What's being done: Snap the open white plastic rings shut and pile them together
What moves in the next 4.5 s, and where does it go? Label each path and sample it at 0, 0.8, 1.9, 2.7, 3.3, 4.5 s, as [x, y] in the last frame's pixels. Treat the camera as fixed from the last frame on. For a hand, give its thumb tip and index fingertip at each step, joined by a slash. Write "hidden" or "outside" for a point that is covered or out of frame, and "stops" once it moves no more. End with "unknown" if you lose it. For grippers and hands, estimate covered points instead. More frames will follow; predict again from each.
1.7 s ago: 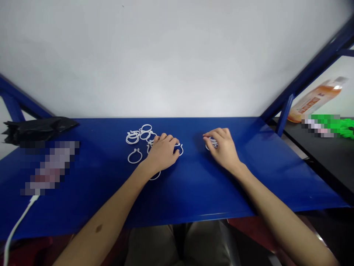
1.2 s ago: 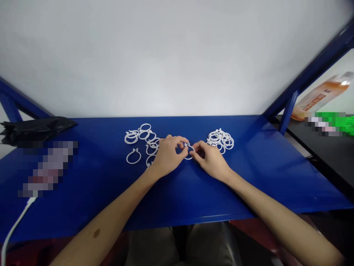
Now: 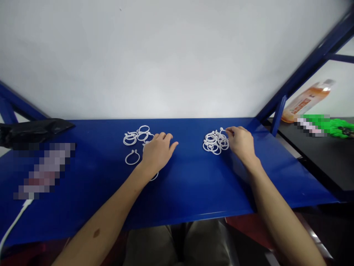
white plastic snap ring: hidden [162, 145] [186, 157] [189, 158] [189, 157] [224, 145]
left hand: [177, 142]/[173, 140] [162, 138]/[171, 138] [187, 146]/[186, 146] [187, 146]/[186, 150] [187, 148]/[186, 151] [166, 142]/[163, 138]
right hand: [228, 131]/[226, 131] [213, 132]/[211, 130] [188, 153]/[187, 153] [189, 153]/[188, 156] [190, 152]/[188, 154] [223, 142]/[222, 142]

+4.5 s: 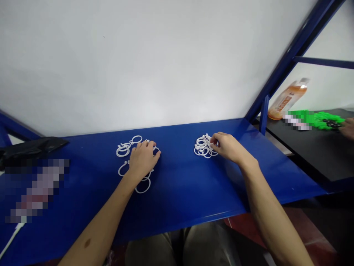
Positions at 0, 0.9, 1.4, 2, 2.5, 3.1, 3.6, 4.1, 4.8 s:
white plastic snap ring: [155, 152] [156, 151] [179, 150] [182, 155] [183, 155] [181, 158] [181, 165] [182, 167] [202, 146]
white plastic snap ring: hidden hidden hidden [182, 163] [172, 156] [166, 153] hidden hidden [164, 152]
left hand: [158, 150]/[155, 147] [156, 148]/[153, 148] [179, 157]/[177, 158] [183, 164]/[180, 144] [172, 149]/[175, 149] [176, 152]/[177, 150] [175, 155]/[177, 159] [176, 159]/[177, 165] [168, 150]/[165, 149]
right hand: [213, 144]/[211, 144] [184, 159]/[182, 160] [180, 152]/[181, 150] [183, 151]/[182, 152] [183, 151]/[182, 152] [182, 153]/[181, 152] [180, 160]/[180, 163] [181, 162]/[179, 165] [199, 143]/[198, 144]

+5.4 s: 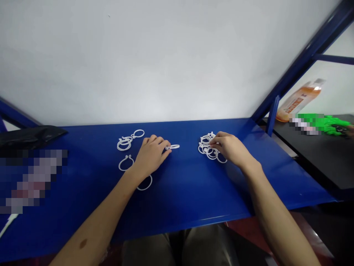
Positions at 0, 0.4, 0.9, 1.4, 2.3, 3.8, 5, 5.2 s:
white plastic snap ring: [173, 147] [179, 148] [189, 154] [185, 163] [216, 144] hidden hidden hidden
white plastic snap ring: hidden hidden hidden hidden [162, 152] [190, 156] [196, 149] [204, 141]
left hand: [170, 150]/[170, 147] [178, 148]/[176, 149] [182, 151]/[184, 146] [179, 150]/[180, 154] [160, 150]/[166, 147] [181, 163]/[181, 153] [181, 163]/[175, 144] [177, 160]/[175, 147]
right hand: [212, 144]/[210, 147] [199, 145]/[198, 142] [191, 149]/[190, 147] [186, 157]/[191, 163] [216, 142]/[212, 145] [191, 150]/[189, 150] [196, 144]/[193, 144] [204, 137]/[202, 135]

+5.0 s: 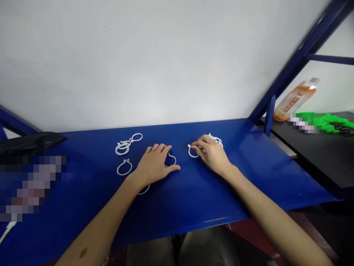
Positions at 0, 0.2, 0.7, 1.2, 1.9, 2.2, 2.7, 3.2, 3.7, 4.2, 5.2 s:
white plastic snap ring: [194, 151] [202, 143] [211, 142] hidden hidden hidden hidden hidden hidden hidden hidden
white plastic snap ring: [170, 160] [170, 160] [170, 160] [172, 158] [182, 157] [181, 164] [180, 164] [211, 140] hidden hidden hidden
white plastic snap ring: [137, 137] [137, 137] [137, 137] [137, 137] [137, 137] [137, 137] [137, 137] [149, 135] [177, 139] [173, 147] [179, 154]
left hand: [179, 165]/[173, 147] [175, 163]/[173, 149] [178, 164]/[174, 149] [176, 161]/[176, 150] [183, 159]/[182, 145] [179, 154]/[179, 156] [179, 153]/[179, 157] [159, 144]/[155, 139] [170, 152]/[169, 147] [175, 155]/[177, 148] [179, 148]/[178, 147]
right hand: [193, 146]/[191, 146] [201, 138]/[200, 137] [209, 143]/[210, 145] [209, 141]/[209, 143] [186, 154]/[185, 154] [184, 158]/[184, 162] [183, 159]/[181, 160] [211, 134]/[208, 133] [210, 135]/[208, 137] [210, 135]/[208, 136] [180, 164]/[182, 156]

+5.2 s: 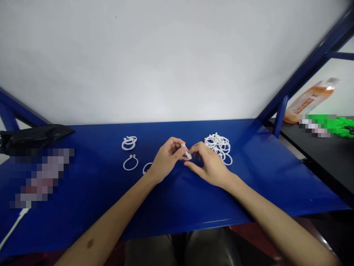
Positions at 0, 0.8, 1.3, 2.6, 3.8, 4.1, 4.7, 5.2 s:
white plastic snap ring: [186, 153] [191, 159] [192, 162] [217, 141] hidden hidden hidden hidden
white plastic snap ring: [149, 168] [149, 168] [149, 168] [171, 156] [190, 160] [187, 167] [203, 147] [202, 136]
left hand: [186, 147]/[185, 145] [191, 153]/[187, 153] [188, 154]/[186, 157] [176, 158]/[177, 153] [184, 155]/[185, 156] [183, 153]/[184, 157] [183, 155]/[181, 148] [181, 156]/[180, 154]
right hand: [187, 163]/[189, 155] [192, 153]/[190, 155] [192, 156]/[189, 159] [218, 134]/[213, 134] [192, 155]/[190, 155] [187, 158]/[187, 161] [203, 142]/[200, 144] [219, 136]/[217, 137]

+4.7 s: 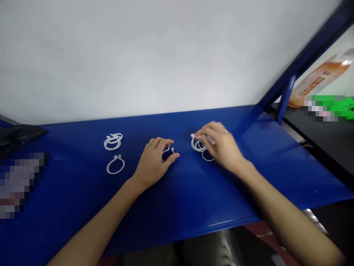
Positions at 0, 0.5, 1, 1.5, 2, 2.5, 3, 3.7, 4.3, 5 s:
white plastic snap ring: [199, 142] [198, 128] stops
white plastic snap ring: [168, 155] [168, 153] [171, 152] [177, 164] [173, 156] [179, 166] [184, 169] [185, 163] [217, 134] hidden
white plastic snap ring: [113, 141] [113, 141] [113, 141] [113, 141] [113, 141] [113, 141] [113, 141] [113, 141] [123, 136] [178, 155]
left hand: [176, 152]/[173, 144] [175, 152]/[173, 151] [176, 150]/[179, 145] [177, 154]/[179, 153] [175, 150]/[167, 154] [178, 158]/[174, 158] [180, 158]/[176, 164] [177, 159]/[170, 155] [129, 138]/[128, 139] [182, 165]/[181, 165]
right hand: [199, 137]/[196, 138] [217, 127]/[215, 128] [180, 157]/[179, 149] [180, 157]/[179, 156] [177, 165]/[176, 158] [180, 159]/[182, 162] [180, 161]/[180, 165] [187, 155]/[182, 156] [213, 129]/[210, 130] [183, 153]/[182, 155]

